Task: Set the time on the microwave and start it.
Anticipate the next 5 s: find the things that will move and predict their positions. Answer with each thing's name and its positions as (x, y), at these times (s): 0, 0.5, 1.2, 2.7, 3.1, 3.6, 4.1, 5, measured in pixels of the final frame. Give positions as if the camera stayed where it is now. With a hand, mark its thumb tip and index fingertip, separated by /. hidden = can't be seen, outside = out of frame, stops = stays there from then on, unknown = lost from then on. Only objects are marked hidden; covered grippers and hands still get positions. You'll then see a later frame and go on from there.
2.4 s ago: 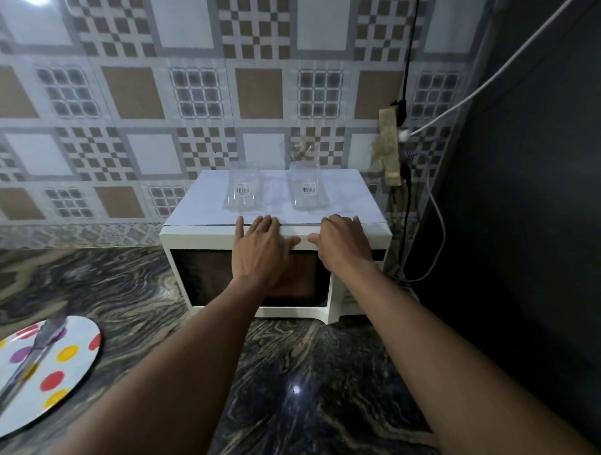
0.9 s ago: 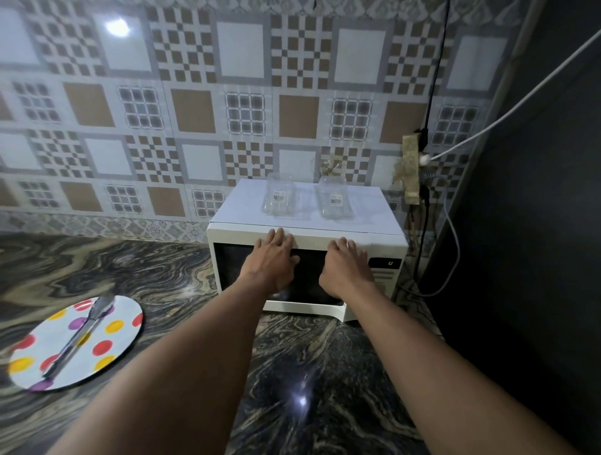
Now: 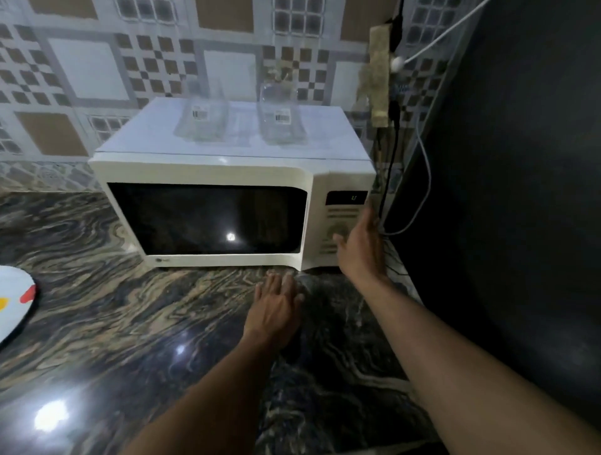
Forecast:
left hand: (299, 293)/(290, 269) (301, 298)/(291, 275) (301, 299)/(291, 275) (298, 304)/(287, 278) (298, 305)/(287, 278) (299, 304)/(288, 277) (299, 304)/(288, 277) (319, 302)/(302, 276)
right hand: (337, 234)/(371, 198) (342, 232)/(369, 203) (341, 232)/(356, 221) (325, 302)/(338, 281) (327, 303)/(337, 280) (327, 303)/(337, 280) (327, 303)/(337, 280) (337, 251)/(354, 238)

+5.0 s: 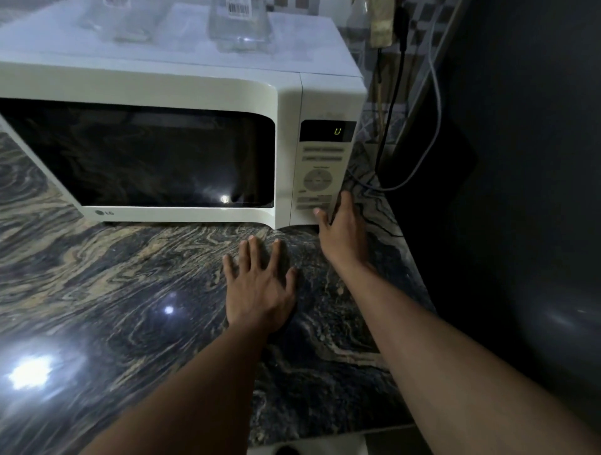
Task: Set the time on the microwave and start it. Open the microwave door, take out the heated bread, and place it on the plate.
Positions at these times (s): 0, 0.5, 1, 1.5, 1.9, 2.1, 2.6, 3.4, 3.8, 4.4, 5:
white microwave door with dark window: (150, 153) (150, 153) (150, 153) (153, 153) (157, 165) (152, 174) (103, 217) outside outside outside outside
left hand: (295, 266)/(277, 235) (295, 265)/(275, 234) (284, 205)/(273, 190) (289, 156)/(279, 176) (281, 183)/(266, 204) (279, 198)/(265, 217) (81, 195)/(105, 210) outside outside unknown
right hand: (319, 206)/(341, 191) (317, 207)/(330, 201) (324, 96)/(348, 42) (325, 95)/(325, 54) (336, 107)/(325, 57) (345, 118)/(326, 54) (234, 112)/(235, 87) outside outside unknown

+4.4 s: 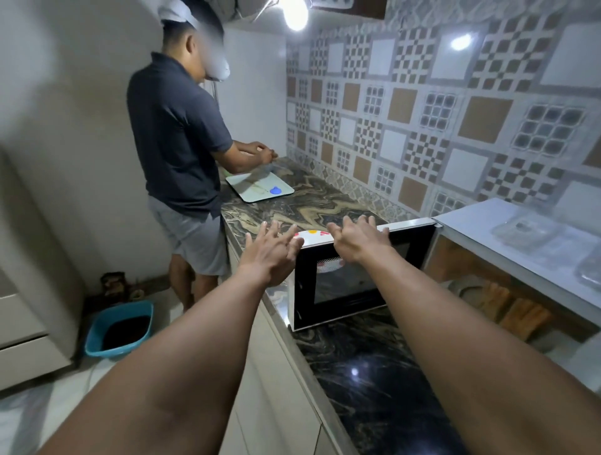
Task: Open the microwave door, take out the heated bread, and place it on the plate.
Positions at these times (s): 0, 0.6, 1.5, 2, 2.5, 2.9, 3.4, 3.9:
white polka-dot plate: (315, 236) (315, 236) (315, 236) (315, 236) (310, 248) (312, 245) (314, 246) (301, 234)
metal tongs: (316, 248) (316, 248) (316, 248) (317, 249) (319, 248) (322, 245) (324, 245) (315, 224)
left hand: (300, 237)/(294, 222) (258, 200)/(258, 186) (282, 221)/(288, 212) (295, 236)/(302, 228) (297, 237)/(303, 232) (304, 229)/(307, 229) (307, 234)/(314, 226) (297, 222)/(303, 212)
right hand: (332, 224)/(348, 220) (292, 202)/(315, 186) (294, 235)/(317, 223) (304, 240)/(316, 246) (307, 245)/(316, 247) (307, 240)/(312, 245) (309, 238)/(315, 244) (297, 223)/(301, 228)

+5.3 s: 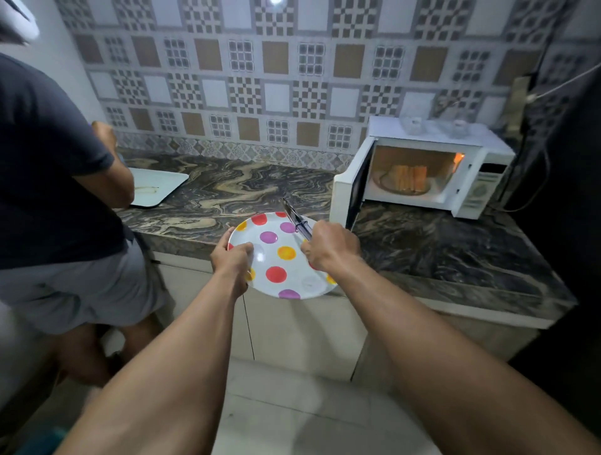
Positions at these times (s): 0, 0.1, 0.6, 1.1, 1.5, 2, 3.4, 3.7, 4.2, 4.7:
white polka-dot plate: (282, 254) (297, 261) (397, 274) (448, 242) (425, 234) (412, 231) stops
metal tongs: (302, 226) (319, 233) (442, 247) (494, 213) (461, 215) (435, 216) (434, 193) (433, 187) (431, 189) (430, 184)
left hand: (252, 248)/(236, 227) (265, 253)/(250, 233) (363, 258)/(354, 237) (420, 229)/(405, 214) (407, 223)/(397, 223) (395, 221)/(384, 214) (434, 188)/(433, 190) (434, 184)/(434, 186) (401, 228)/(381, 218) (400, 226)/(380, 215)
right hand: (310, 242)/(314, 243) (329, 252)/(333, 253) (449, 270)/(459, 277) (499, 229)/(507, 237) (467, 229)/(471, 235) (441, 223)/(443, 227) (434, 203)/(427, 202) (431, 197)/(428, 201) (431, 196)/(432, 204) (428, 185)/(438, 190)

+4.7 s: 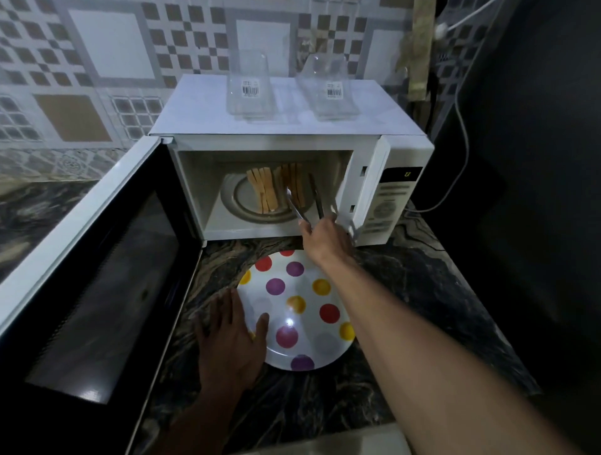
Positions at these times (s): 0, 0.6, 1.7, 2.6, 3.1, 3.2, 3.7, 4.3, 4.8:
metal tongs: (309, 212) (297, 200) (325, 292) (328, 324) (333, 323) (336, 323) (301, 242) (270, 208) (275, 210)
sliced bread sandwich: (293, 183) (294, 181) (313, 263) (316, 295) stops
right hand: (306, 217)/(325, 219) (298, 203)/(309, 210) (332, 308)/(348, 303) (329, 342)/(346, 338) (333, 343)/(358, 330) (335, 341)/(361, 330) (300, 252)/(322, 254) (278, 211)/(278, 218) (281, 215)/(286, 229)

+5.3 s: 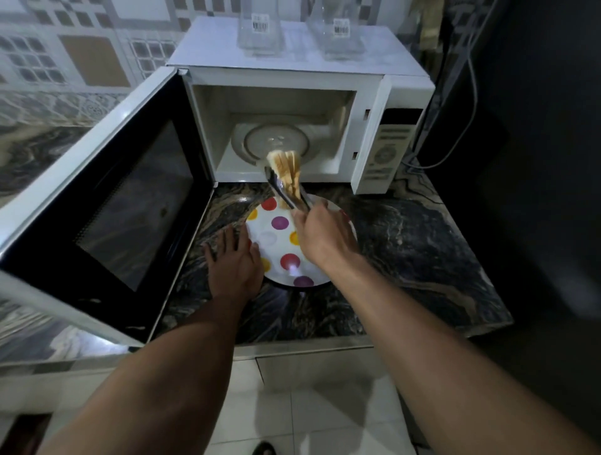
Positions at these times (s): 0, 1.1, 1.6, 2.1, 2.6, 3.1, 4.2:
metal tongs: (292, 195) (298, 253) (304, 258) (304, 212) (304, 188) (309, 131) (318, 128)
sliced bread sandwich: (285, 173) (288, 229) stops
left hand: (251, 244)/(241, 224) (250, 244)/(239, 223) (251, 244)/(240, 223) (256, 209)/(269, 223) (310, 163)/(308, 175) (312, 108)/(314, 113) (320, 97)/(321, 108)
right hand: (298, 204)/(312, 210) (300, 266)/(316, 262) (303, 271)/(323, 271) (314, 229)/(319, 237) (304, 205)/(294, 209) (304, 193)/(304, 185) (313, 133)/(321, 142)

